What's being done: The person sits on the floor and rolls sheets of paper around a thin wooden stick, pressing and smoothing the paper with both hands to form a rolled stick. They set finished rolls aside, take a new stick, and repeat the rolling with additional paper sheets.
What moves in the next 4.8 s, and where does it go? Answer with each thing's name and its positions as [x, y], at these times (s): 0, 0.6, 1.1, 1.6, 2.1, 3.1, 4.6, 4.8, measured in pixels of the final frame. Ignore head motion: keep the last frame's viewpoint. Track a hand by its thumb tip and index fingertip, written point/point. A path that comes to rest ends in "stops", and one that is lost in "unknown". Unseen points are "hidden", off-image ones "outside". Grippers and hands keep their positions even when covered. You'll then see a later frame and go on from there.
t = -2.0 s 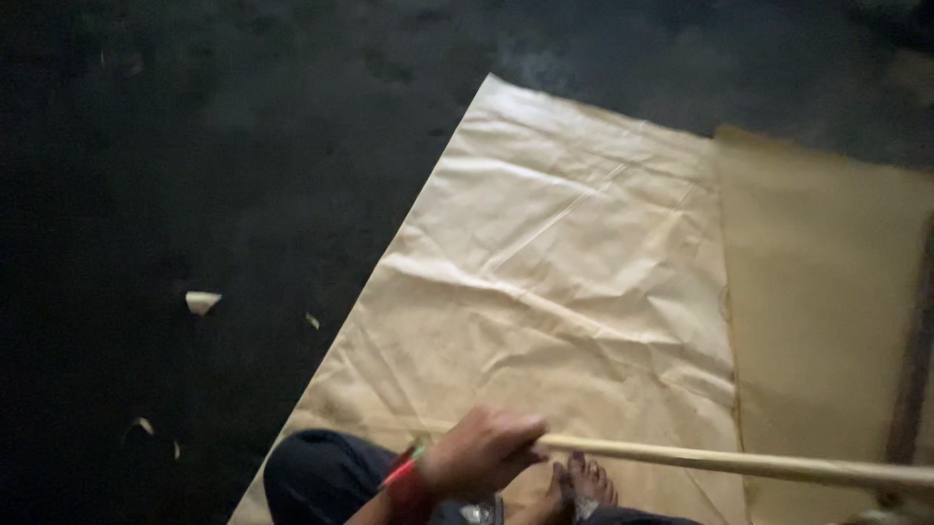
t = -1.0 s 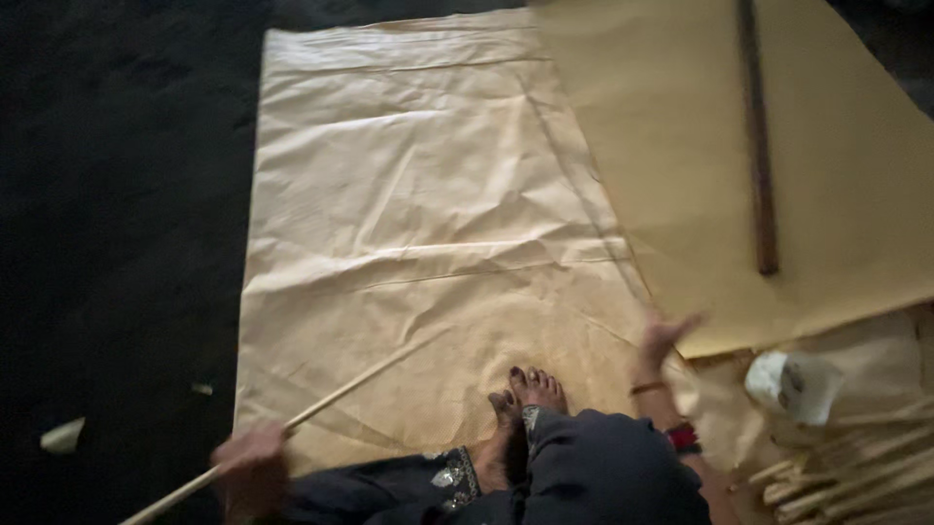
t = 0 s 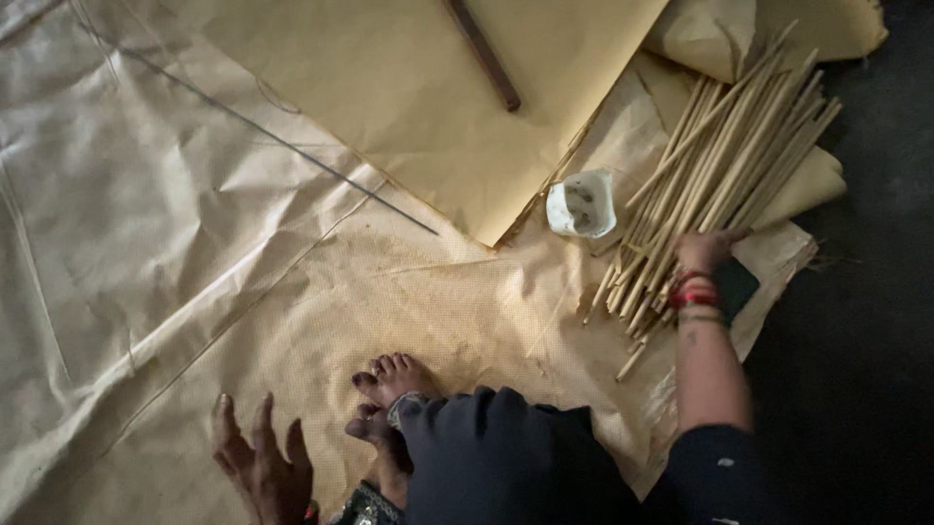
thin metal rod: [263, 131] [263, 131] [263, 131] [263, 131] [263, 131] [322, 162] [177, 351] [178, 370]
large tan paper sheet: [452, 80] [452, 80] [442, 34] outside outside [59, 291] outside outside
dark brown wooden bar: [479, 50] [479, 50] [479, 50] outside outside [366, 128] stops
left hand: [296, 421]/[268, 398] [328, 364]/[311, 338] [411, 225]/[411, 211] [434, 156]/[436, 164] [309, 196]/[305, 175] [245, 478]/[233, 454] outside outside
right hand: [695, 223]/[756, 219] [442, 211]/[437, 173] [458, 190]/[479, 155] [493, 118]/[519, 73] [475, 50]/[474, 61] [399, 245]/[389, 215] [305, 248]/[296, 246] [309, 262]/[294, 262]

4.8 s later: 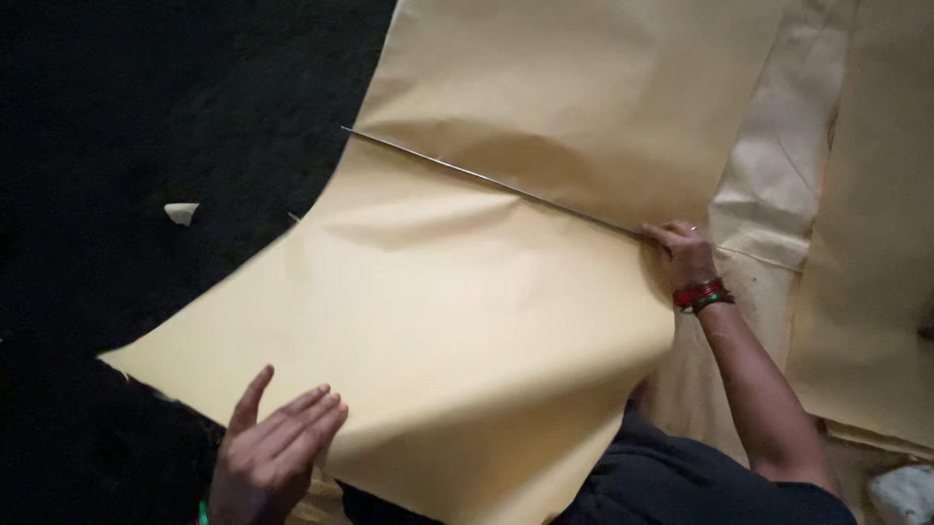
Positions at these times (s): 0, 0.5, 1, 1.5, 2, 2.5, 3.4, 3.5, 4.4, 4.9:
thin metal rod: [514, 190] [680, 275] [596, 247] [514, 219] [547, 281] [550, 277] [539, 296] [536, 297] [550, 293] [540, 296]
large tan paper sheet: [489, 226] [538, 92] [558, 102] [557, 100] [570, 135] [565, 143] [561, 172] [557, 178] [568, 190] [553, 198]
left hand: [328, 417]/[341, 407] outside unknown
right hand: [653, 238]/[648, 227] [668, 319]/[674, 304] [567, 290]/[595, 250] [602, 263]/[602, 243] [646, 318]/[654, 296] [558, 278]/[583, 239] [539, 296]/[539, 288] [539, 292]/[546, 288] [606, 298]/[612, 296] [566, 297]/[564, 287]

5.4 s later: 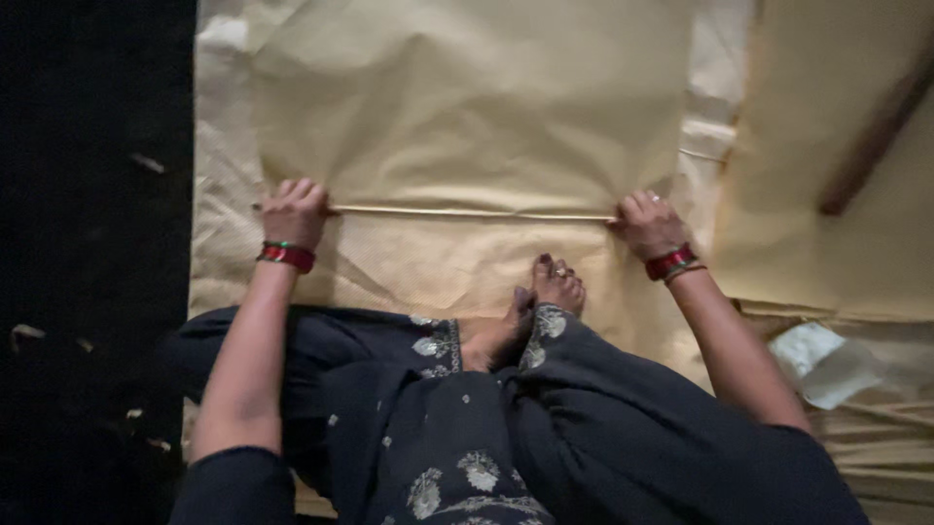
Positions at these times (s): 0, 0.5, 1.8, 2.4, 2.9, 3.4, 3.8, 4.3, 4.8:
thin metal rod: [470, 213] [473, 206] [466, 215] [470, 209] [482, 198] [479, 185] [474, 212] [474, 245] [457, 212]
large tan paper sheet: [470, 105] [476, 104] [472, 121] [480, 125] [489, 121] [486, 109] [476, 116] [489, 134] [467, 139]
left hand: [337, 205]/[323, 201] [338, 204]/[333, 205] [354, 206]/[344, 208] [356, 211]/[347, 191] [392, 191]/[336, 168] [405, 164]/[383, 137] [445, 208]/[444, 198] [453, 242]/[445, 228] [454, 209]/[452, 197]
right hand: [605, 224]/[622, 214] [617, 219]/[626, 213] [581, 222]/[598, 212] [580, 228]/[600, 207] [550, 207]/[610, 182] [554, 157]/[615, 137] [563, 212]/[597, 152] [479, 217]/[514, 180] [476, 153]/[521, 112]

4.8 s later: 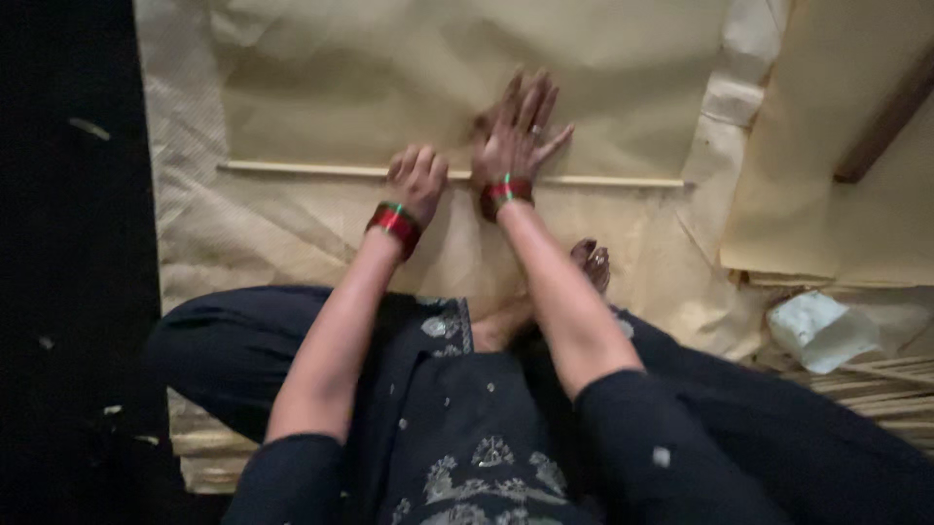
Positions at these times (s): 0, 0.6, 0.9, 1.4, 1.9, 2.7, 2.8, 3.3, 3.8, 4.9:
thin metal rod: [455, 175] [453, 184] [456, 157] [463, 181] [467, 191] [461, 167] [463, 193] [484, 140] [493, 192] [461, 160]
large tan paper sheet: [467, 90] [451, 84] [462, 57] [470, 77] [477, 81] [468, 80] [469, 106] [484, 82] [488, 153] [461, 159]
left hand: [450, 171]/[449, 158] [448, 187]/[438, 176] [455, 154]/[443, 143] [449, 178]/[436, 166] [448, 178]/[439, 166] [432, 160]/[433, 153] [438, 184]/[433, 173] [439, 136]/[427, 124] [438, 201]/[428, 189] [442, 166]/[417, 153]
right hand: [477, 107]/[529, 59] [504, 105]/[561, 69] [526, 68]/[587, 41] [522, 120]/[575, 86] [518, 153]/[573, 126] [511, 121]/[573, 90] [505, 150]/[562, 118] [544, 29]/outside [514, 130]/[563, 96] [482, 73]/[544, 28]

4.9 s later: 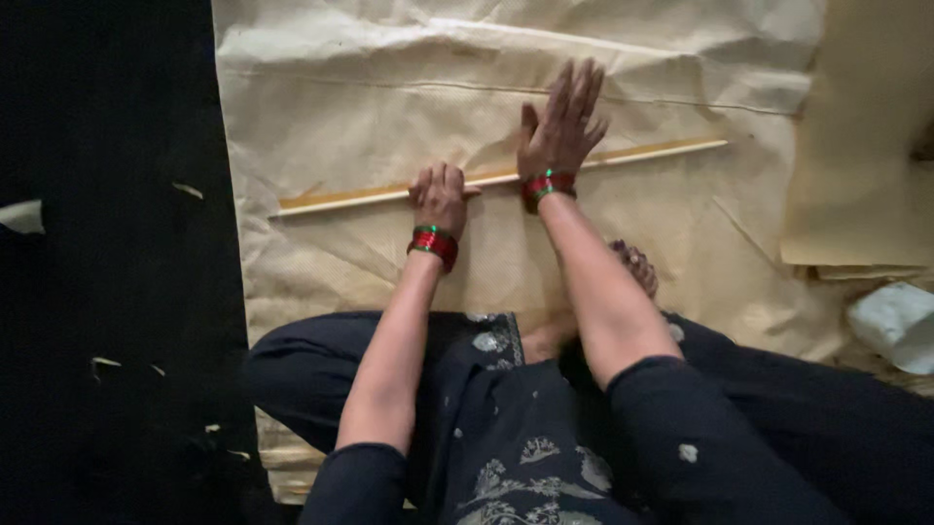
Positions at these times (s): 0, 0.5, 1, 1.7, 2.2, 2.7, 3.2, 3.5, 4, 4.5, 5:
thin metal rod: [501, 179] [499, 210] [505, 151] [469, 169] [415, 182] [427, 214] [425, 168] [420, 183] [411, 151] [490, 184] [537, 216]
large tan paper sheet: [501, 178] [499, 210] [505, 151] [469, 169] [418, 181] [430, 212] [427, 168] [423, 183] [411, 151] [490, 184] [537, 216]
left hand: [483, 186]/[459, 177] [477, 176]/[443, 133] [455, 95]/[412, 42] [440, 162]/[430, 147] [403, 186]/[380, 178] [412, 213]/[389, 206] [400, 174]/[378, 162] [388, 190]/[362, 183] [386, 165]/[367, 157] [459, 190]/[439, 181] [493, 201]/[488, 177]
right hand: [514, 96]/[570, 45] [505, 149]/[553, 109] [469, 113]/[518, 64] [532, 102]/[588, 50] [572, 89]/[623, 44] [541, 168]/[588, 132] [542, 82]/[589, 32] [577, 134]/[613, 93] [543, 74]/[592, 15] [513, 124]/[549, 75] [518, 185]/[554, 142]

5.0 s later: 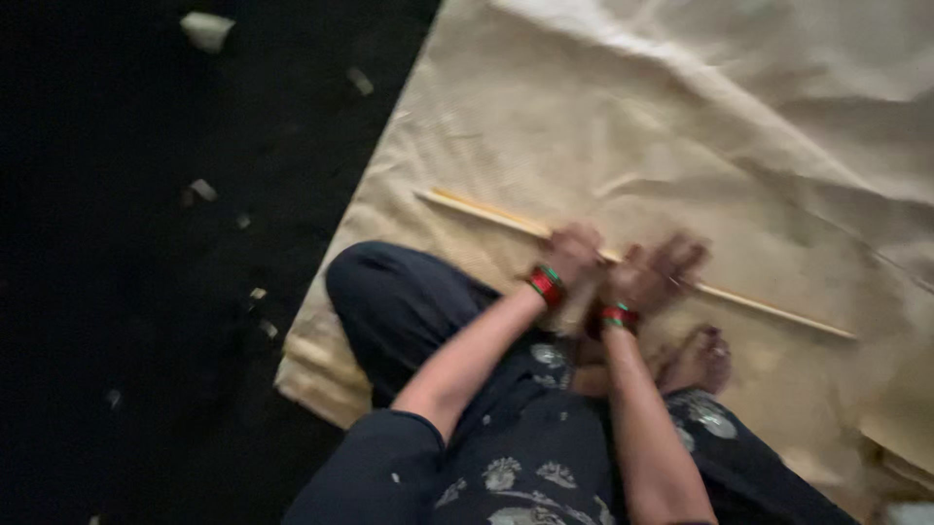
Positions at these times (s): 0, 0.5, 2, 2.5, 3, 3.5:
thin metal rod: [636, 267] [660, 226] [610, 261] [609, 254] [606, 254] [601, 279]
large tan paper sheet: [636, 267] [660, 226] [610, 261] [613, 252] [612, 250] [607, 275]
left hand: [602, 233]/[611, 208] [604, 155]/[598, 97] [551, 235]/[550, 226] [532, 231]/[539, 220] [563, 236]/[572, 222] [565, 261]/[572, 246]
right hand: [634, 230]/[693, 209] [610, 159]/[671, 134] [747, 283]/[818, 265] [708, 316]/[715, 296] [703, 301]/[721, 300] [728, 351]/[742, 346]

